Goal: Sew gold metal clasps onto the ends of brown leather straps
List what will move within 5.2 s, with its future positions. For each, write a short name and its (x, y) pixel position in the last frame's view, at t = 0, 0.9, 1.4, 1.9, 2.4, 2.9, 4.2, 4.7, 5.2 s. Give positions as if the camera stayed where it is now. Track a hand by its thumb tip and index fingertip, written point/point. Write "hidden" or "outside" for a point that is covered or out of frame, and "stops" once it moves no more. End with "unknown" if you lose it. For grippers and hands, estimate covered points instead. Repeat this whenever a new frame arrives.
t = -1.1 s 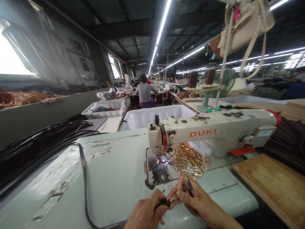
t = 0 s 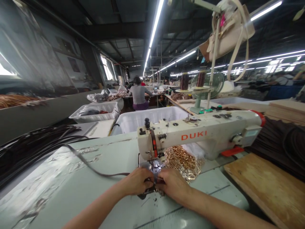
brown leather strap: (93, 170) (107, 143) (111, 136) (117, 136) (112, 137) (113, 137) (106, 136) (99, 159) (99, 157)
gold metal clasp: (155, 185) (152, 177) (151, 173) (152, 175) (153, 177) (152, 175) (156, 165) hidden hidden
metal thread snips: (160, 181) hidden hidden (154, 183) (156, 182) (159, 180) hidden hidden hidden
left hand: (150, 185)/(153, 187) (149, 182)/(153, 178) (150, 172)/(153, 168) (145, 176)/(153, 166) (148, 173)/(154, 168) (147, 172)/(154, 166) (148, 165)/(152, 164) (148, 169)/(150, 166) (147, 168)/(148, 166)
right hand: (157, 186)/(158, 186) (159, 180)/(155, 180) (160, 173)/(157, 175) (158, 178)/(156, 176) (161, 174)/(156, 171) (162, 171)/(159, 172) (161, 179)/(156, 178) (163, 167)/(161, 166) (165, 163)/(160, 165)

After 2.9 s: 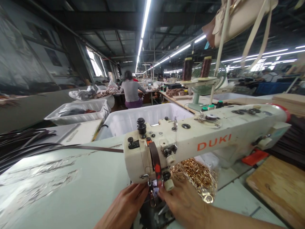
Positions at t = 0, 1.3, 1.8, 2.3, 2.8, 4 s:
brown leather strap: (91, 148) (77, 148) (62, 189) (64, 186) (63, 186) (60, 209)
gold metal clasp: (152, 201) (157, 185) hidden hidden hidden hidden
left hand: (145, 198)/(154, 187) (146, 187)/(152, 185) (146, 192)/(149, 187) (144, 188)/(146, 185) (145, 187)/(146, 182) (147, 196)/(146, 198)
right hand: (166, 193)/(162, 194) (167, 208)/(158, 206) (167, 187)/(164, 186) (170, 181)/(163, 183) (173, 183)/(166, 189) (155, 199)/(156, 186)

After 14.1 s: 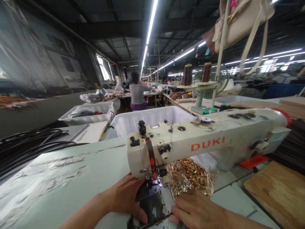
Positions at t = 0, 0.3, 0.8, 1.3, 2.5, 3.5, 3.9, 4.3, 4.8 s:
brown leather strap: (142, 190) (139, 183) (131, 198) (126, 163) hidden (130, 194) (130, 202) (129, 213) (120, 228)
left hand: (144, 222)/(154, 176) (146, 188)/(151, 177) (149, 181)/(153, 174) (133, 193)/(144, 180) unknown
right hand: (172, 220)/(181, 218) (172, 220)/(181, 218) (173, 221)/(181, 219) (173, 221)/(180, 219) (172, 218)/(180, 217) (172, 218)/(178, 215) (173, 218)/(178, 215) outside outside

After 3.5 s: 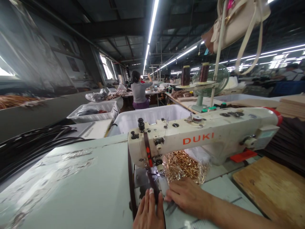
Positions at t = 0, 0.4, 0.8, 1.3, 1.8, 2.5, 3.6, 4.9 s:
brown leather strap: (131, 181) (131, 187) (130, 194) (123, 204) (119, 210) (111, 201) (153, 192) (153, 191)
gold metal clasp: hidden hidden hidden hidden hidden hidden (121, 150) (81, 207)
right hand: (166, 200)/(172, 198) (167, 200)/(171, 198) outside outside outside outside outside outside

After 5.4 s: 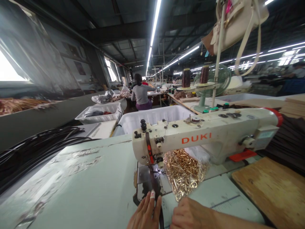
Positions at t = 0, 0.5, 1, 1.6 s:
left hand: (147, 215)/(160, 199) (151, 215)/(159, 199) (153, 212)/(159, 198) (147, 215)/(159, 198)

